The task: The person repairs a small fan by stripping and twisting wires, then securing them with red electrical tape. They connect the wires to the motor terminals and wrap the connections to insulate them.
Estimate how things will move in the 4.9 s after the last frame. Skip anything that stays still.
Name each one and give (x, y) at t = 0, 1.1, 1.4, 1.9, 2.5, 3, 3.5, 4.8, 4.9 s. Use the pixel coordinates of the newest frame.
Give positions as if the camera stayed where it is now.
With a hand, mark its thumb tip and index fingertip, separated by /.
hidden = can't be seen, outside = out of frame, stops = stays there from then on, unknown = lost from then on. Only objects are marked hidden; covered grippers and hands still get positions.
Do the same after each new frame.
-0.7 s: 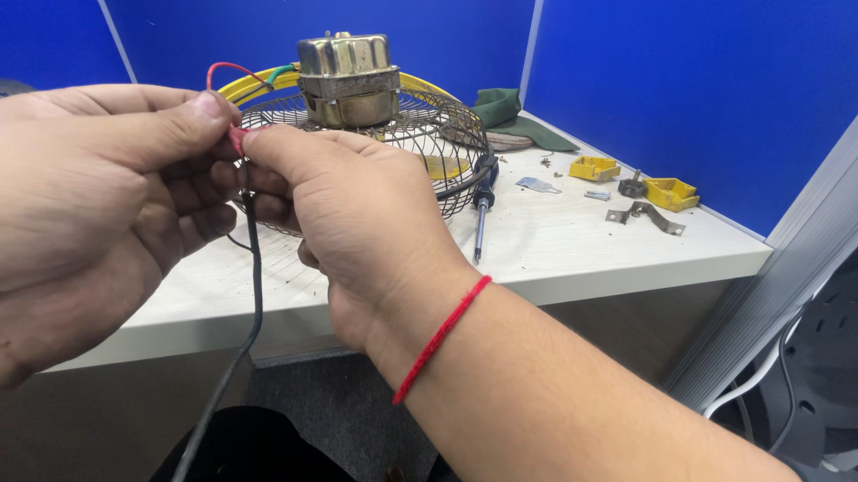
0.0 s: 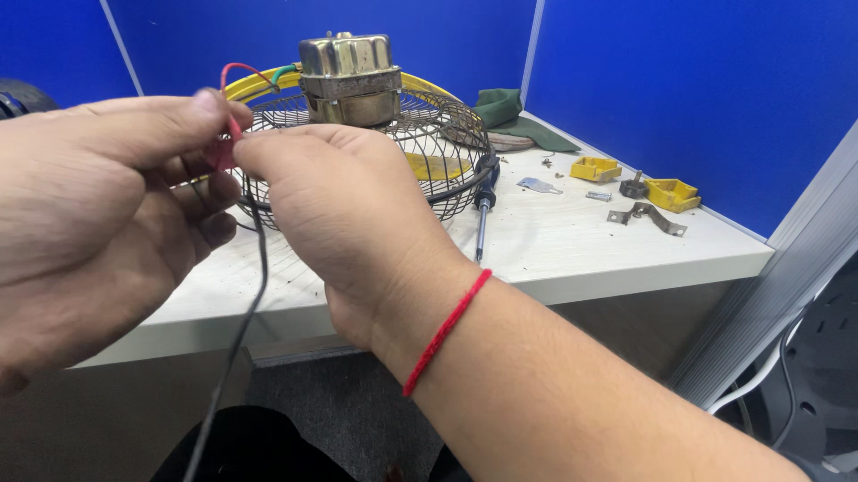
black power cord with red taped wires: (252, 198) (223, 206) (237, 200) (220, 208) (237, 203) (206, 221) (213, 216) (187, 210) (197, 207)
left hand: (209, 92)/(252, 128) (184, 142)/(208, 152) (185, 141)/(210, 152) (187, 148)/(196, 147) (205, 124)/(222, 122) (163, 109)/(164, 111) (163, 122)/(132, 92) (136, 93)/(164, 94) (148, 86)/(172, 87)
right hand: (234, 138)/(216, 154) (212, 124)/(204, 147) (222, 115)/(216, 140) (221, 155)/(212, 141) (221, 144)/(229, 134) (168, 136)/(179, 145) (181, 140)/(191, 168) (154, 141)/(163, 151) (158, 131)/(168, 147)

